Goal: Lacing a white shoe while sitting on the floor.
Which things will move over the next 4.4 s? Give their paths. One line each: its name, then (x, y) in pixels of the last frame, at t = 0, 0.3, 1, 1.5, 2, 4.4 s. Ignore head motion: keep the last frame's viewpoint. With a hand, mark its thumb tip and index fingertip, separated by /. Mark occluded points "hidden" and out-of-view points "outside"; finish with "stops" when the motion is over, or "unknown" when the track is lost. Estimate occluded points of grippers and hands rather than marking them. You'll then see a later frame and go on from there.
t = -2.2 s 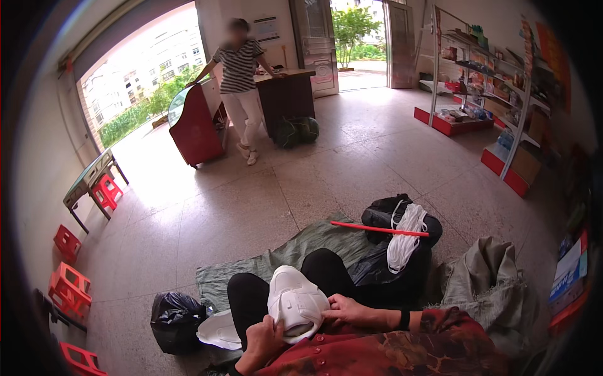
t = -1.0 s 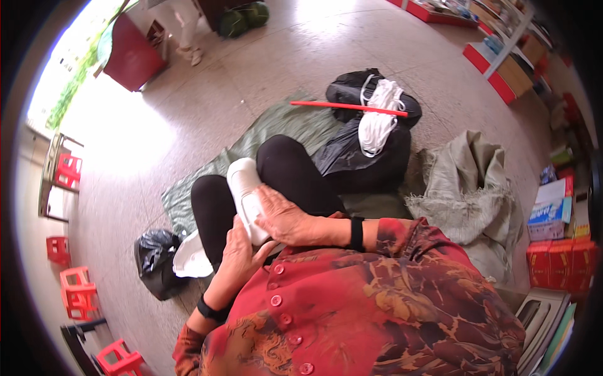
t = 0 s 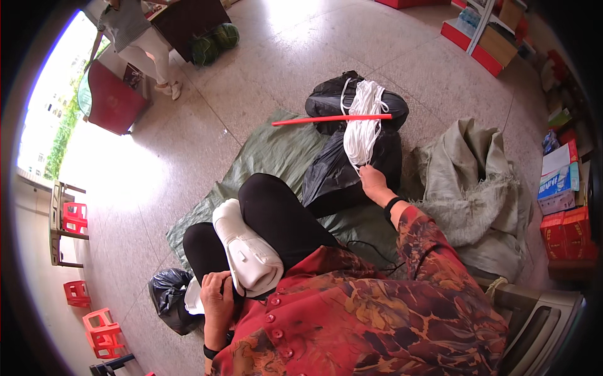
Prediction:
white shoelace: (359, 165) (332, 180) (248, 239) (228, 228) (227, 230) (229, 234)
left hand: (229, 279)/(229, 276) (221, 271)/(221, 267) (153, 275)/(154, 285) (205, 269)/(203, 266) (221, 271)/(214, 256) (226, 246)/(223, 245)
right hand: (364, 175)/(362, 174) (318, 213)/(316, 212) (367, 171)/(369, 178) (285, 236)/(273, 230) (267, 246)/(250, 234) (246, 232)/(251, 228)

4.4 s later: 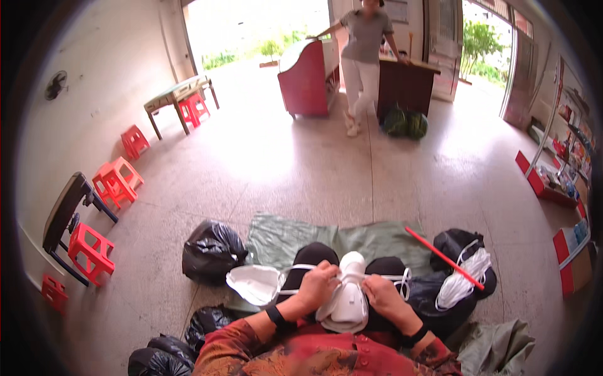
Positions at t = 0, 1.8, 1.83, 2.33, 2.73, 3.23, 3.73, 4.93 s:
white shoelace: (351, 275) (349, 272) (350, 273) (357, 276) (357, 275) (363, 279) (357, 281) (342, 279)
left hand: (339, 280)/(338, 278) (335, 283)/(337, 282) (335, 283)/(337, 282) (358, 286)/(341, 275) (354, 291)/(347, 275) (358, 292)/(357, 285) (347, 284)/(344, 283) (351, 310)/(358, 295)
right hand: (363, 286)/(367, 287) (341, 287)/(348, 288) (341, 288)/(348, 288) (362, 297)/(369, 282) (365, 293)/(367, 289) (366, 294)/(364, 291) (364, 293)/(366, 287) (357, 262)/(354, 263)

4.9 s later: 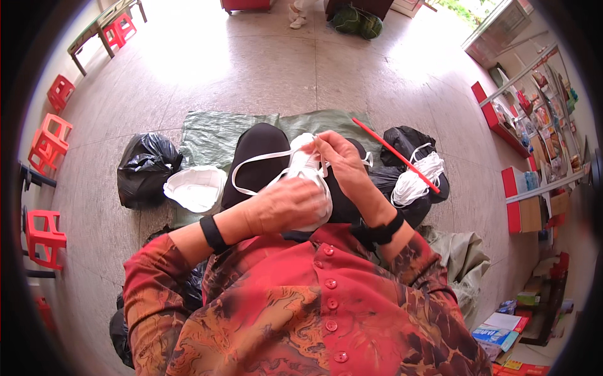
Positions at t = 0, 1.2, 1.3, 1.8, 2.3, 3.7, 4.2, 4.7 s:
white shoe: (307, 179) (304, 187) (306, 186) (301, 185) (301, 191) (307, 184) stops
white shoelace: (297, 164) (449, 229) (459, 234) (414, 209) (415, 206) (329, 169) (279, 173) (303, 172)
left hand: (312, 202)/(320, 183) (311, 166)/(320, 160) (310, 169)/(318, 160) (304, 169)/(303, 167) (312, 170)/(310, 163) (241, 117)/(237, 137) (118, 127)/(121, 133) (275, 177)/(274, 180)

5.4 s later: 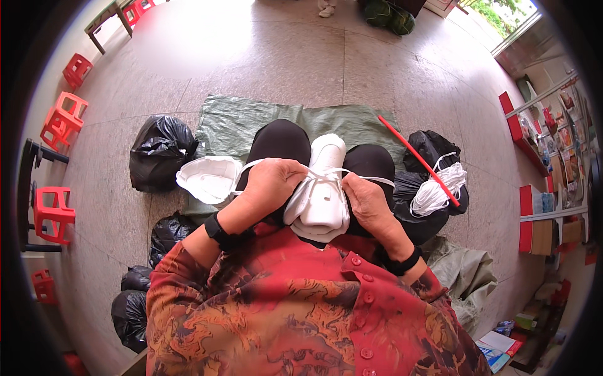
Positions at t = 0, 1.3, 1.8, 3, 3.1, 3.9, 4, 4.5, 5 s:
white shoelace: (322, 175) (326, 175) (328, 175) hidden hidden (379, 203) (374, 201) (394, 214) (408, 236)
left hand: (303, 175)/(304, 171) (309, 186)/(305, 182) (313, 183)/(317, 178) (411, 227)/(411, 223) (393, 219)/(392, 216) (300, 172)/(302, 171) (316, 173)/(316, 165) (315, 174)/(310, 183) (324, 172)/(323, 164)
right hand: (344, 186)/(344, 185) (345, 192)/(347, 194) (345, 192)/(344, 190) (336, 198)/(335, 194) (343, 193)/(340, 189) (530, 238)/(512, 260) (518, 236)/(501, 259) (516, 245)/(503, 265) (428, 227)/(425, 232)

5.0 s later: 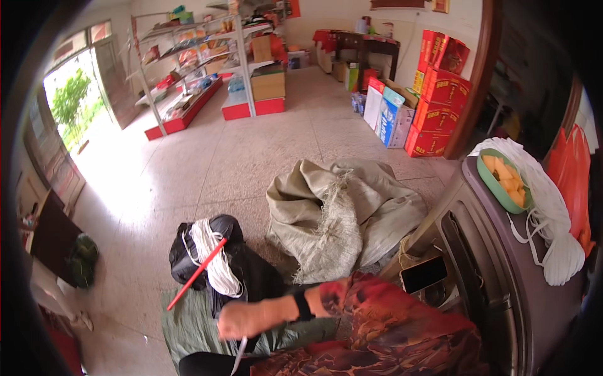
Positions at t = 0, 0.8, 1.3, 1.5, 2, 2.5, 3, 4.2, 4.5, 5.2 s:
white shoelace: (239, 355) (253, 352) (255, 351) (256, 350) (256, 350) outside outside outside outside outside
left hand: outside (339, 334)/(342, 303) (338, 331)/(337, 324) (338, 332)/(326, 337) (337, 334)/(326, 334) outside outside outside outside outside
right hand: (226, 339)/(235, 332) outside outside outside outside outside outside outside outside (177, 225)/(179, 225)

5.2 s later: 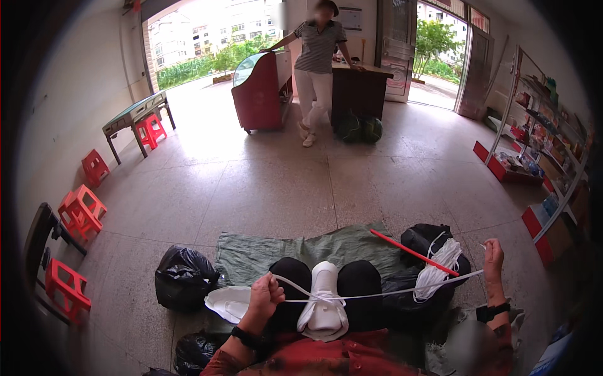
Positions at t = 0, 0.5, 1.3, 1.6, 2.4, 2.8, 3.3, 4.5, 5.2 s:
white shoelace: (344, 298) (310, 297) (325, 293) (323, 295) (323, 294) (322, 294) (324, 295) (325, 294) (347, 297)
left hand: (267, 271)/(266, 283) (185, 253)/(189, 258) (307, 298)/(310, 295) (310, 297)/(312, 295) (303, 299)/(303, 299) (306, 300)/(306, 300) (311, 303)/(311, 301) (312, 301)/(311, 301) (316, 304)/(314, 304)
right hand: (489, 240)/(487, 241) (351, 304)/(351, 303) (345, 298)/(347, 298) (342, 298)/(346, 300) (342, 302)/(345, 303) (344, 302)/(346, 303) (341, 304)/(343, 301) (335, 303)/(335, 300) (369, 287)/(367, 289)

